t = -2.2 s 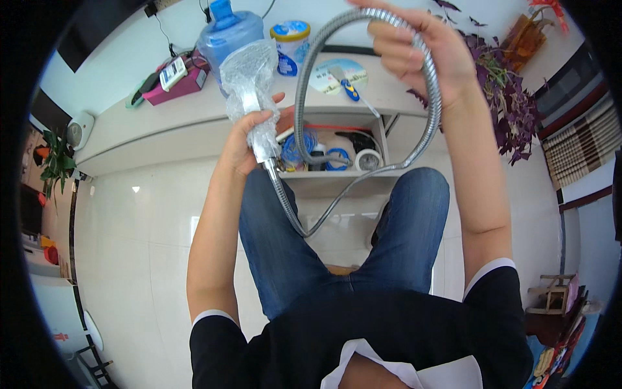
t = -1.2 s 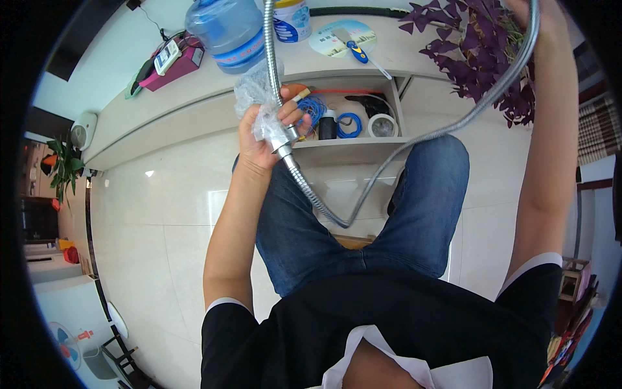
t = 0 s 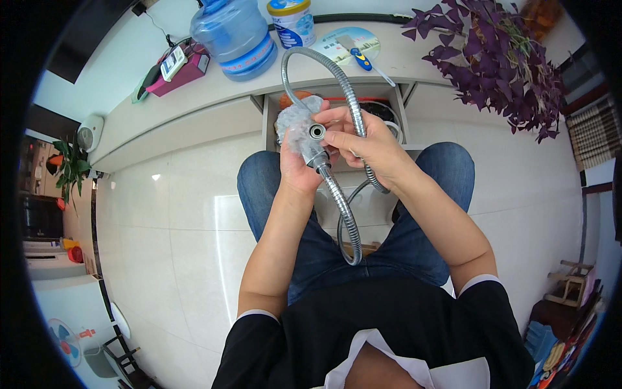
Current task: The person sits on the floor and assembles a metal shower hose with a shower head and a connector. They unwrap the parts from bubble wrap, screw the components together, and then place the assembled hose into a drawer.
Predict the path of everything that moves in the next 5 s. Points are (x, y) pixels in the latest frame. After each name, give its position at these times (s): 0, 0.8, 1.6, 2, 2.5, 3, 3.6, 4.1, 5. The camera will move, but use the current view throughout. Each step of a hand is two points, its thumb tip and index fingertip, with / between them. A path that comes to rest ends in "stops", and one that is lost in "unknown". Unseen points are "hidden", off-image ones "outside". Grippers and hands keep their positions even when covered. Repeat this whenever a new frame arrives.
bubble-wrapped shower head with metal hose: (309, 146) (318, 145) (321, 145) (313, 146) (313, 151) (314, 153) (315, 153) (309, 157) (309, 169)
white twist tie: hidden (368, 146) (385, 149) (391, 150) (392, 152) (392, 151) (390, 152) hidden hidden
left hand: (300, 119)/(323, 109) (309, 122)/(324, 114) (316, 130)/(327, 107) (308, 127)/(313, 103) (311, 134)/(317, 111) (313, 135)/(315, 116) (312, 135)/(314, 117) (310, 143)/(311, 126) (311, 155)/(316, 135)
right hand: (329, 136)/(320, 122) (345, 125)/(336, 117) (369, 122)/(362, 128) (376, 126)/(365, 136) (375, 117)/(369, 120) (381, 113)/(377, 136) (382, 113)/(373, 144) (364, 149)/(370, 131) (380, 131)/(369, 137)

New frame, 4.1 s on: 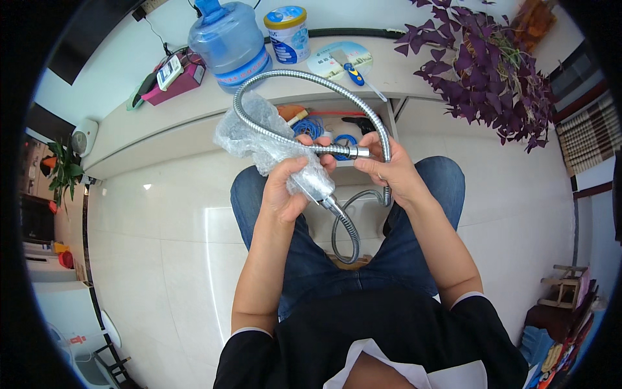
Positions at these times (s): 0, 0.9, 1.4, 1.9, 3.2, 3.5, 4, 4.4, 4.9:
bubble-wrapped shower head with metal hose: (303, 172) (303, 183) (280, 185) (278, 185) (288, 198) (367, 186) (373, 177) (357, 196) (259, 253)
white twist tie: hidden hidden (392, 176) (393, 168) hidden hidden hidden hidden (321, 149)
left hand: (305, 159)/(306, 141) (306, 170)/(310, 151) (279, 169)/(285, 149) (272, 167)/(284, 140) (267, 167)/(293, 127) (394, 206)/(411, 173) (404, 191)/(413, 170) (383, 208)/(390, 189) (256, 242)/(256, 233)
right hand: (357, 164)/(363, 146) (372, 147)/(361, 153) (389, 139)/(365, 147) (392, 139)/(368, 143) unknown

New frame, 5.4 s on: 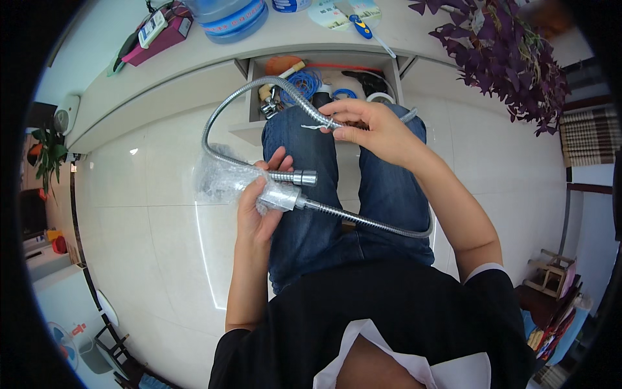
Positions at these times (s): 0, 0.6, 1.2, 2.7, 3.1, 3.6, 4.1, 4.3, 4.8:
white twist tie: (319, 125) (320, 142) (314, 174) (311, 170) (310, 173) (308, 173) (308, 174) (313, 173) (305, 174)
right hand: (338, 134)/(321, 112) (341, 152)/(329, 127) (343, 177)/(351, 162) (372, 168)/(392, 160) (375, 168)/(383, 153) (445, 99)/(390, 101) (428, 105)/(386, 106) (385, 137)/(370, 138) (319, 179)/(320, 170)

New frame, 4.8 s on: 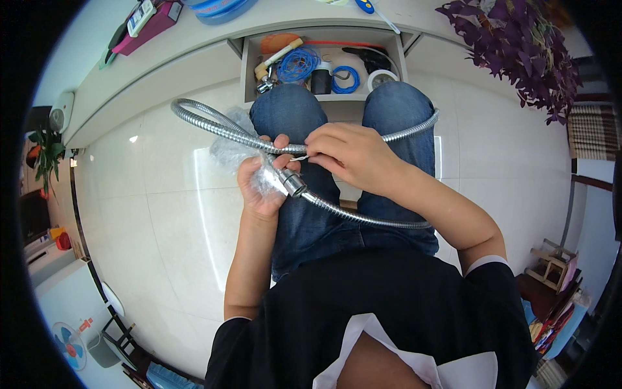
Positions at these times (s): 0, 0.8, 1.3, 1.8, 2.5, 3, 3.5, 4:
bubble-wrapped shower head with metal hose: (266, 175) (277, 162) (286, 155) (297, 150) (286, 177) (289, 169) (301, 131) (304, 127)
white twist tie: (300, 158) (337, 114) (343, 106) (341, 127) (351, 126) (348, 139) (333, 147) (337, 130)
left hand: (254, 160)/(263, 137) (277, 146)/(282, 129) (310, 152)/(312, 136) (319, 147)/(320, 125) (307, 166)/(318, 159) (320, 155)/(319, 142) (326, 124)/(329, 115) (334, 121)/(333, 115)
right hand: (316, 163)/(316, 154) (343, 126)/(338, 119) (350, 117)/(343, 110) (346, 145)/(335, 122) (352, 134)/(341, 112) (349, 146)/(349, 136) (344, 150)/(345, 139) (342, 141)/(345, 124)

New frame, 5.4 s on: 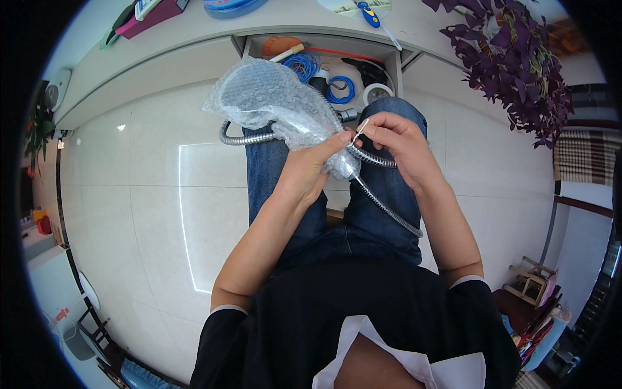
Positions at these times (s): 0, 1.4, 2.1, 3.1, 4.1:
right hand: (368, 128)/(362, 128) (370, 114)/(365, 118) (374, 138)/(365, 135) (372, 138)/(363, 133) (364, 125)/(363, 122)

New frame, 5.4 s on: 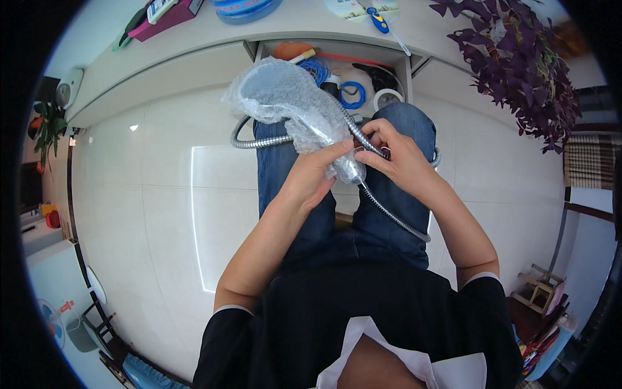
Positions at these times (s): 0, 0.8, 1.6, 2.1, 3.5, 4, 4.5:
bubble-wrapped shower head with metal hose: (321, 136) (329, 144) (324, 142) (318, 145) (317, 151) (324, 149) (325, 152)
white twist tie: (367, 148) (375, 164) (380, 162) (378, 167) (398, 108) (373, 142) (368, 164)
left hand: (347, 140)/(349, 128) (322, 191)/(326, 181) (312, 177)/(316, 158) (352, 163)/(350, 150) (349, 169)/(355, 162) (355, 165)/(359, 151) (363, 184)/(354, 167)
right hand: (359, 156)/(367, 140) (363, 198)/(356, 160) (361, 186)/(356, 166) (361, 179)/(354, 168) (393, 112)/(388, 98) (373, 143)/(368, 138) (364, 171)/(362, 165)

